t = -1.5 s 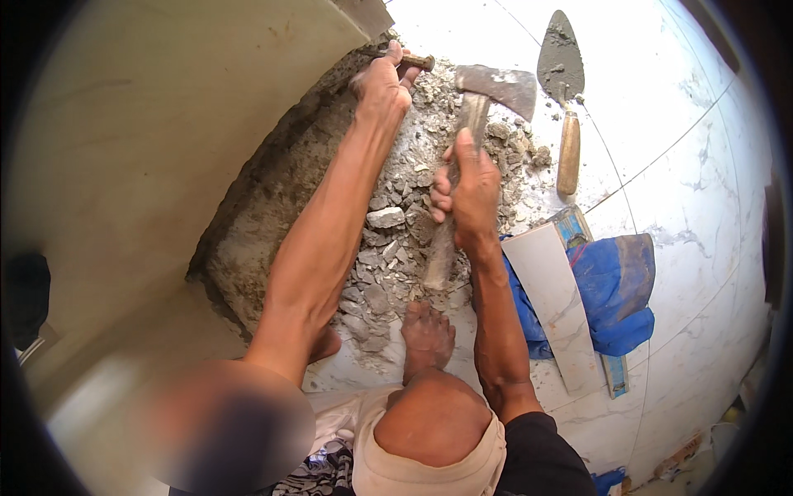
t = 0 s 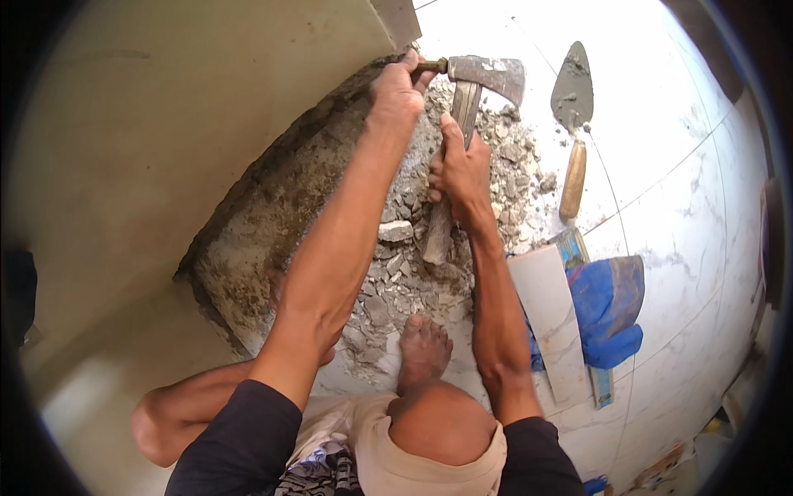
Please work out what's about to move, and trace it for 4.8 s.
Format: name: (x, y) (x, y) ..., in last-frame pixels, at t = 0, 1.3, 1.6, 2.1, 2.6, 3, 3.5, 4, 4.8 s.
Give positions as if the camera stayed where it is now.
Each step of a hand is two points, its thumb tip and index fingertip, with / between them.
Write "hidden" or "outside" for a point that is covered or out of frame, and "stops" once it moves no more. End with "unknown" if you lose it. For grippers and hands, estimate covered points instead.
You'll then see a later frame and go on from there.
wooden-handled hatchet: (460, 124) (565, 174) (534, 138) (543, 165) (450, 140) (450, 129) (501, 146) (529, 172) (488, 140)
left hand: (416, 46)/(408, 49) (415, 60)/(410, 60) (402, 58)/(401, 57) (406, 59)/(402, 59) (410, 67)/(409, 67) stops
right hand: (449, 120)/(445, 148) (558, 141)/(531, 158) (523, 127)/(498, 144) (517, 133)/(495, 159) (437, 142)/(435, 166) (435, 136)/(432, 162) (486, 133)/(478, 163) (496, 140)/(481, 158) (461, 127)/(454, 154)

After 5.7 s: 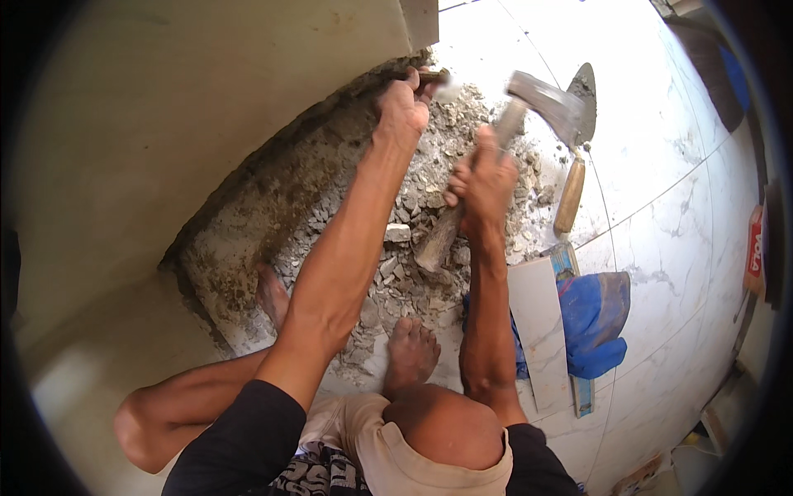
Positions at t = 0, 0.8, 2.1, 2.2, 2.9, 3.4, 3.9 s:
wooden-handled hatchet: (496, 140) (510, 148) (458, 180) (459, 179) (474, 183) (439, 153) (499, 166)
right hand: (489, 132)/(479, 159) (498, 131)/(480, 154) (445, 176)/(437, 192) (446, 177)/(438, 193) (472, 174)/(449, 193) (424, 156)/(418, 175) (484, 158)/(463, 183)

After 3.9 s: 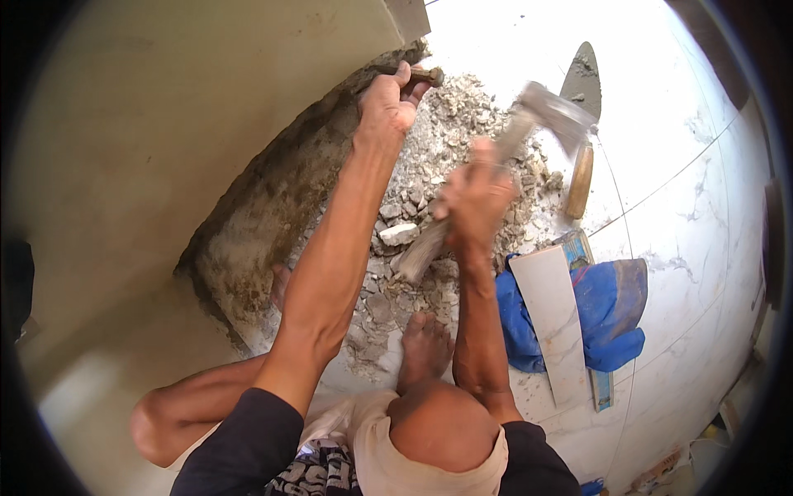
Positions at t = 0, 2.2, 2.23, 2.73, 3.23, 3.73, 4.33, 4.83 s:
wooden-handled hatchet: (501, 151) (453, 153) (472, 157) (531, 215) (470, 168) (434, 152) (459, 172) (461, 165)
right hand: (484, 144)/(465, 172) (450, 160)/(435, 199) (464, 165)/(447, 201) (496, 186)/(481, 198) (447, 165)/(432, 199) (419, 158)/(419, 175) (443, 171)/(443, 190) (444, 162)/(433, 195)

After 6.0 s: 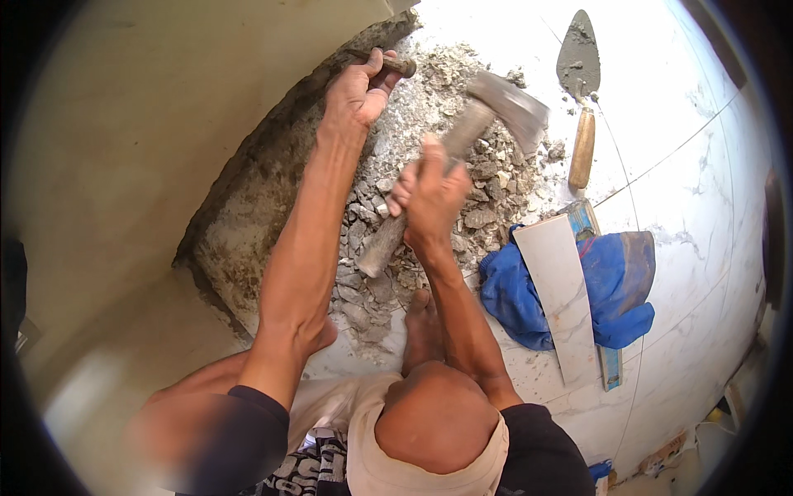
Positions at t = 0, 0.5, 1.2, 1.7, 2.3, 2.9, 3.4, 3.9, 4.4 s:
wooden-handled hatchet: (456, 143) (441, 155) (534, 184) (448, 125) (539, 156) (453, 104) (534, 128) (525, 122) (458, 95)
metal chisel: (385, 61) (385, 78) (408, 46) (410, 46) (406, 43) (406, 41) (411, 38) (415, 34) (409, 30)
left hand: (376, 50)/(377, 51) (388, 63)/(392, 64) (402, 35)/(401, 32) (403, 37)/(401, 34) (398, 33)/(395, 32) (398, 30)/(394, 30) (405, 27)/(397, 27) (411, 23)/(401, 21) (401, 23)/(396, 22)
right hand: (430, 138)/(419, 165) (414, 157)/(418, 173) (504, 147)/(478, 166) (438, 133)/(430, 152) (501, 126)/(481, 151) (436, 114)/(434, 141) (502, 108)/(489, 134) (500, 95)/(487, 123) (451, 98)/(453, 125)

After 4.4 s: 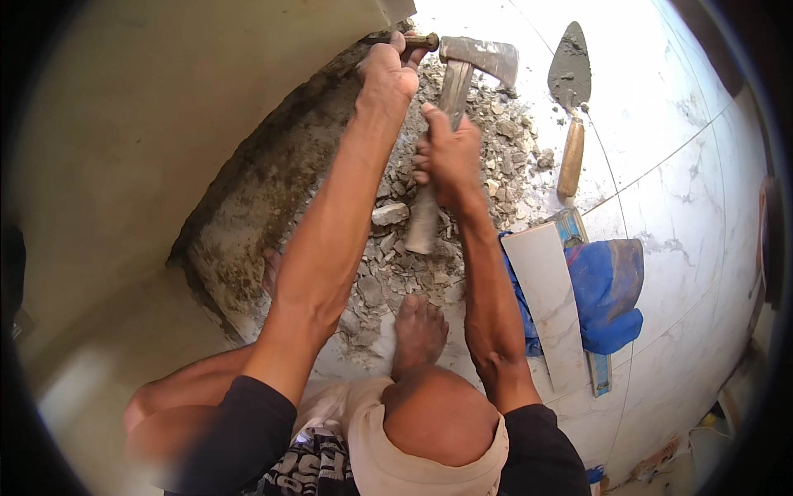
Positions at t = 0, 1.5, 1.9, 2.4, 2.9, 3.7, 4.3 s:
wooden-handled hatchet: (451, 105) (437, 157) (438, 145) (448, 157) (445, 157) (424, 142) (487, 175)
metal chisel: (406, 41) (403, 62) (402, 62) (396, 67) (399, 68) (397, 65) (394, 57)
left hand: (399, 34)/(394, 32) (391, 52)/(395, 46) (386, 54)/(386, 50) (387, 61)/(385, 54) (389, 63)/(386, 55) (385, 57)/(378, 48) (386, 48)/(385, 44)
right hand: (444, 108)/(445, 135) (418, 152)/(422, 168) (438, 142)/(424, 171) (431, 148)/(420, 173) (421, 145)/(413, 163) (417, 144)/(413, 172) (460, 149)/(446, 166)

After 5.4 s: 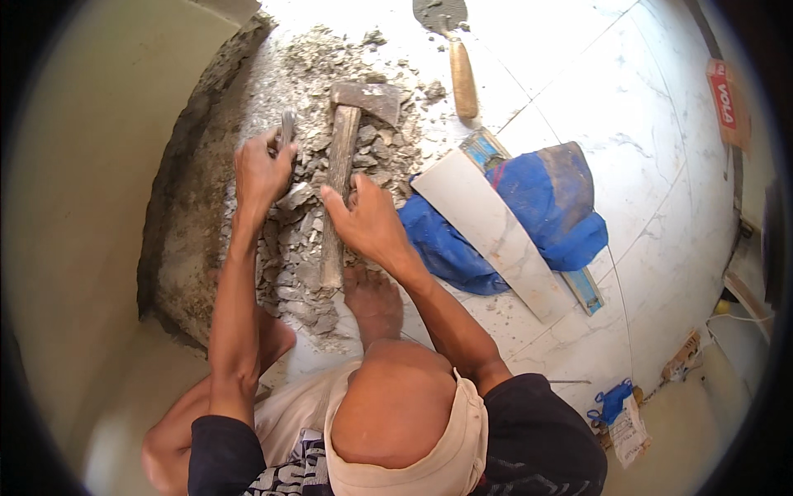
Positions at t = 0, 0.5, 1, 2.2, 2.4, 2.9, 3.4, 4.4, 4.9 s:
metal chisel: (286, 136) (290, 164) stops
long white marble-look tile strip: (493, 233) (482, 218) (492, 245) (251, 292) (261, 295) (258, 305) (264, 296) (260, 280) (199, 181)
left hand: (292, 142)/(283, 136) (428, 166)/(414, 143) (462, 181)/(443, 190) (168, 336)/(170, 336) (163, 360)/(165, 351) (170, 366)/(168, 355) (167, 354)/(165, 348) (182, 323)/(180, 326) (185, 273)/(161, 280)
right hand: (338, 192)/(356, 189) (520, 268)/(539, 261) (577, 313)/(573, 314) (353, 232)/(345, 212) (286, 264)/(278, 228) (189, 228)/(180, 229) (291, 71)/(293, 71) (350, 232)/(339, 213) (247, 81)/(251, 71)

